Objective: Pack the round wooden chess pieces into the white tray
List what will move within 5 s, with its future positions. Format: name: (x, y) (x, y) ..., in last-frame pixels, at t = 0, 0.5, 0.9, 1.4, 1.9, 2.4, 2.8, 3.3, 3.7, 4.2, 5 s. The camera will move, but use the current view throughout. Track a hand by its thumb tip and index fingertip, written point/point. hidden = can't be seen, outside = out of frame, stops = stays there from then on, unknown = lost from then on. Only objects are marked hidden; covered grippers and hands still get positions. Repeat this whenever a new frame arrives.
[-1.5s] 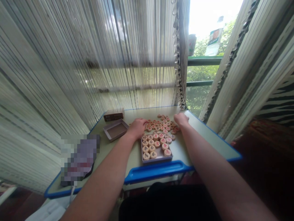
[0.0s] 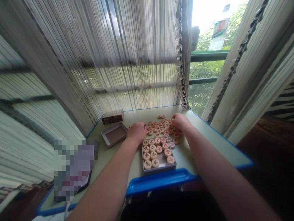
left hand: (146, 126)/(146, 128) (147, 127)/(150, 127) (144, 128)/(148, 126) (144, 129)/(148, 129) (142, 130)/(148, 129) (142, 129)/(147, 128) (143, 129)/(148, 127) (139, 129)/(145, 126) (143, 129)/(148, 127) (144, 128)/(149, 125) (143, 126)/(148, 125)
right hand: (172, 121)/(172, 121) (178, 128)/(177, 127) (175, 128)/(176, 127) (179, 127)/(179, 125) (182, 128)/(179, 125) (177, 128)/(177, 128) (171, 144)/(169, 142) (171, 139)/(168, 139) (172, 130)/(169, 130) (161, 122)/(159, 121) (167, 120)/(161, 119)

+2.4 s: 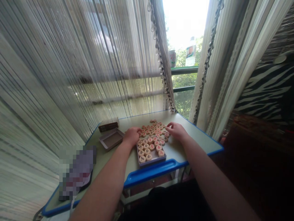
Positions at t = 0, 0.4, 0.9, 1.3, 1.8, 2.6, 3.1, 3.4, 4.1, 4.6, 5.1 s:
left hand: (137, 133)/(142, 132) (137, 133)/(143, 131) (134, 133)/(139, 130) (138, 133)/(142, 131) (139, 132)/(144, 129) (138, 130)/(142, 129) (138, 129)/(140, 130) (146, 119)/(146, 119) (151, 127)/(151, 127) (149, 119)/(150, 121) (144, 128)/(150, 124)
right hand: (167, 129)/(167, 129) (162, 142)/(161, 141) (162, 138)/(160, 139) (163, 131)/(160, 132) (153, 125)/(151, 125) (158, 123)/(153, 123) (162, 123)/(159, 121) (160, 124)/(156, 125) (158, 124)/(156, 124) (158, 124)/(156, 124) (156, 125)/(152, 124)

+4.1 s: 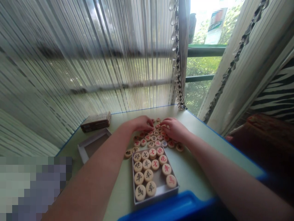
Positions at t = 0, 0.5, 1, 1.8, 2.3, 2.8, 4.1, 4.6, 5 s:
round wooden chess piece with red character: hidden hidden hidden hidden (148, 135) (147, 136) (149, 136) (150, 145) (158, 157)
left hand: (153, 130)/(153, 129) (150, 119)/(151, 120) (144, 131)/(151, 125) (143, 135)/(152, 127) (143, 134)/(152, 127) (143, 132)/(151, 127) (148, 125)/(149, 125) (138, 134)/(137, 136) (120, 152)/(124, 148)
right hand: (163, 126)/(159, 125) (162, 126)/(159, 124) (160, 127)/(155, 125) (147, 137)/(145, 136) (147, 138)/(146, 135) (147, 137)/(144, 132) (147, 139)/(146, 136) (148, 150)/(149, 146) (158, 164)/(158, 157)

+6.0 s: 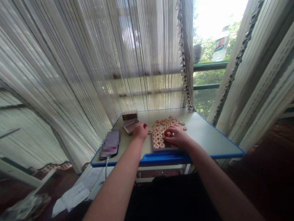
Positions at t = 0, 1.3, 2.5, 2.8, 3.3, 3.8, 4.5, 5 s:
round wooden chess piece with red character: hidden hidden hidden hidden hidden (160, 125) (164, 123) (169, 143)
left hand: (145, 127)/(147, 127) (146, 127)/(148, 127) (147, 127)/(149, 126) (152, 121)/(156, 120) (155, 124)/(159, 124) (157, 124)/(160, 124) (157, 124)/(159, 123) (157, 124)/(158, 125)
right hand: (165, 138)/(165, 136) (168, 141)/(165, 136) (168, 128)/(166, 128) (164, 124)/(161, 124) (160, 125)/(159, 124) (160, 125)/(161, 125) (163, 123)/(164, 122) (169, 146)/(169, 144)

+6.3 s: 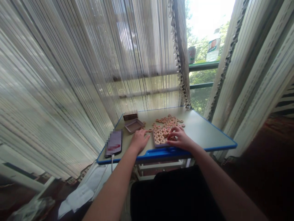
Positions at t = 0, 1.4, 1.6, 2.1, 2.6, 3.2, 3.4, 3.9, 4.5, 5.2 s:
round wooden chess piece with red character: hidden hidden hidden hidden hidden hidden (161, 119) (159, 116) (160, 126) (159, 126)
left hand: (149, 135)/(148, 132) (149, 136)/(149, 128) (147, 134)/(148, 126) (164, 121)/(165, 121) (163, 121)/(162, 121) (162, 120)/(164, 120) (162, 119)/(162, 120) (160, 116)/(160, 115) (161, 127)/(160, 125) (160, 129)/(159, 122)
right hand: (167, 142)/(168, 141) (167, 123)/(164, 123) (165, 120)/(163, 120) (170, 116)/(168, 116) (170, 116)/(168, 117) (166, 119)/(165, 119) (164, 120)/(164, 121) (163, 122)/(164, 122) (163, 121)/(165, 121) (160, 126)/(162, 129)

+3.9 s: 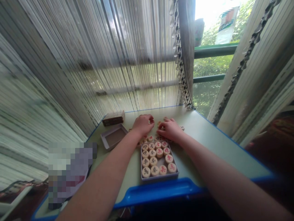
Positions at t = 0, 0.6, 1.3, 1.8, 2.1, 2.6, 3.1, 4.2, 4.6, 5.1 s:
round wooden chess piece with red character: (152, 122) (151, 143) (151, 144) (154, 143) (155, 144) (155, 144) (157, 147) (163, 167) stops
left hand: (153, 123)/(153, 120) (153, 146)/(152, 141) (152, 148)/(150, 137) (153, 149)/(154, 142) (154, 149)/(154, 143) (154, 149)/(153, 146) (153, 149)/(152, 145) (155, 147)/(151, 148) (156, 147)/(151, 149) (152, 145)/(149, 149)
right hand: (158, 131)/(159, 129) (158, 130)/(160, 128) (152, 144)/(155, 146) (157, 143)/(158, 143) (157, 144)/(158, 144) (158, 149)/(156, 142) (160, 154)/(158, 147) (168, 173)/(165, 170) (167, 175)/(164, 169) (167, 171)/(162, 169)

